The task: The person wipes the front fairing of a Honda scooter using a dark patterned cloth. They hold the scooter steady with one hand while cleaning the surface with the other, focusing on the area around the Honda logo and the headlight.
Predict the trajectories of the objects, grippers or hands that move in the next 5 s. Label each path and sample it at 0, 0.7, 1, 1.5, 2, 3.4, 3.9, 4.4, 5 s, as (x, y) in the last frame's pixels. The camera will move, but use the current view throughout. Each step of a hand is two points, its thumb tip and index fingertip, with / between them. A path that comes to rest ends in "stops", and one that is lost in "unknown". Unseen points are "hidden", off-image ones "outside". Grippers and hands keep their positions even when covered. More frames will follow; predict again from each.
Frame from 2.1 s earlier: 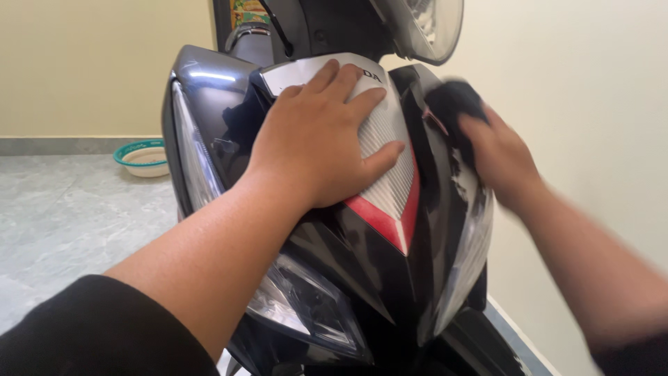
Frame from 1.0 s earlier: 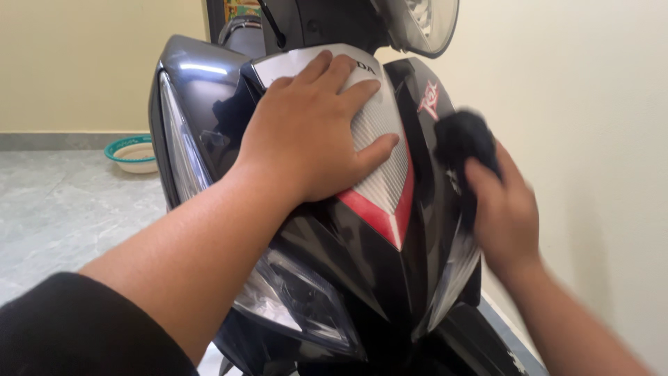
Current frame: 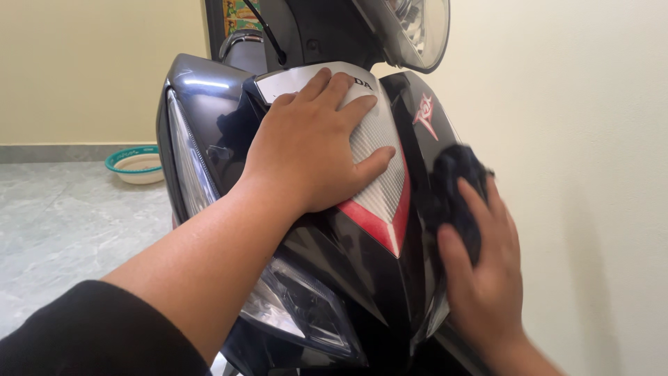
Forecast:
dark cleaning cloth: (457, 190) (449, 152) (450, 215) (449, 216) (456, 220) (449, 235) (450, 234) (448, 232) (458, 195)
right hand: (447, 232)/(464, 184) (462, 173)/(459, 144) (441, 261)/(453, 206) (446, 256)/(455, 206) (446, 254)/(465, 203) (436, 281)/(451, 227) (437, 280)/(453, 226) (436, 279)/(453, 224) (457, 221)/(455, 184)

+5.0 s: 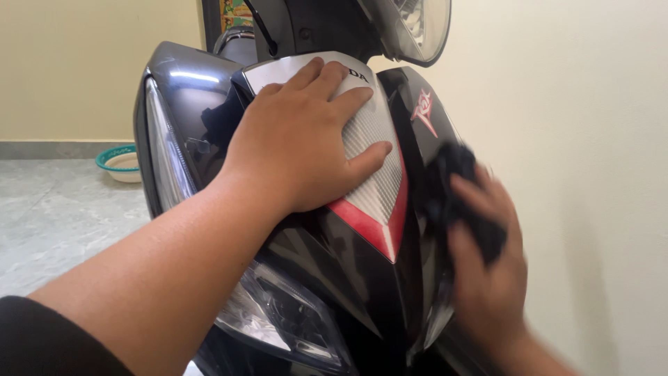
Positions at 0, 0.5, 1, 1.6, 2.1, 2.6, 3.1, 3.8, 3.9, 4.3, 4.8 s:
dark cleaning cloth: (461, 196) (459, 196) (460, 207) (463, 166) (465, 190) (465, 193) (464, 184) (468, 164) (465, 213) (465, 142) (462, 147)
right hand: (459, 224)/(458, 184) (459, 224)/(459, 184) (461, 237)/(462, 196) (462, 188)/(459, 154) (463, 219)/(466, 178) (464, 216)/(464, 179) (462, 212)/(466, 172) (467, 183)/(476, 148) (456, 249)/(479, 200) (465, 160)/(464, 129) (465, 170)/(456, 134)

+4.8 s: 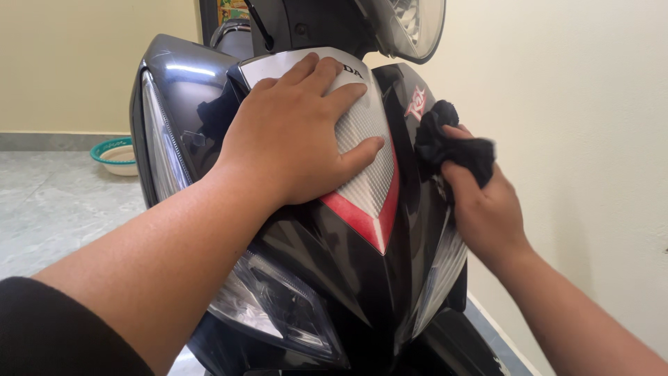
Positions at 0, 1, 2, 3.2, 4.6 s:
dark cleaning cloth: (451, 144) (456, 145) (457, 140) (440, 226) (458, 160)
right hand: (453, 166)/(445, 131) (458, 160)/(451, 132) (462, 149)/(455, 128) (423, 268)/(451, 214) (458, 179)/(470, 143)

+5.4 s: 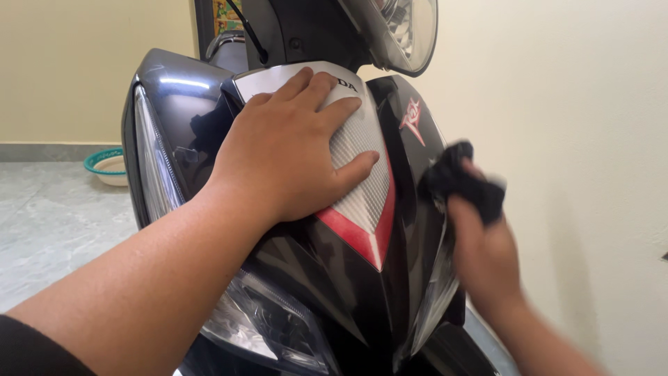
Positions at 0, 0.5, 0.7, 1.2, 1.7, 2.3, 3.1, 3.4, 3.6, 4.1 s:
dark cleaning cloth: (460, 182) (457, 169) (458, 203) (454, 186) (450, 185) (450, 235) (455, 197) (457, 207) (455, 207) (451, 204)
right hand: (457, 196)/(466, 165) (460, 183)/(460, 157) (453, 229)/(471, 188) (450, 213)/(466, 171) (449, 209)/(465, 167) (440, 269)/(471, 219) (455, 217)/(474, 175) (447, 222)/(464, 186) (448, 226)/(460, 179) (446, 220)/(468, 183)

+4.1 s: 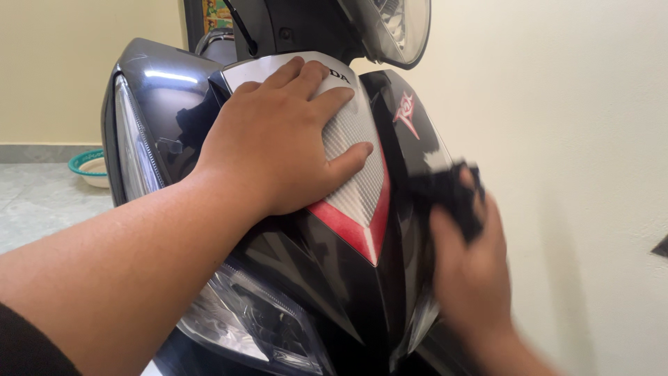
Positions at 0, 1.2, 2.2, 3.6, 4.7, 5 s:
dark cleaning cloth: (447, 195) (431, 105) (443, 219) (433, 242) (438, 233) (440, 193)
right hand: (442, 211)/(464, 174) (422, 111)/(418, 123) (441, 239)/(460, 192) (422, 282)/(458, 223) (432, 263)/(458, 207) (442, 215)/(461, 172)

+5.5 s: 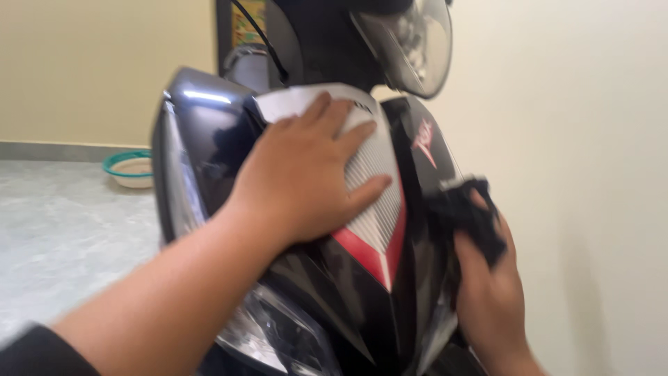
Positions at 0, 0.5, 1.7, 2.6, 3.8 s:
dark cleaning cloth: (464, 215) (472, 183) (460, 232) (464, 186) (449, 146)
right hand: (464, 230)/(477, 192) (471, 188)/(468, 159) (457, 261)/(483, 213) (461, 199)/(455, 200) (454, 152)/(451, 169)

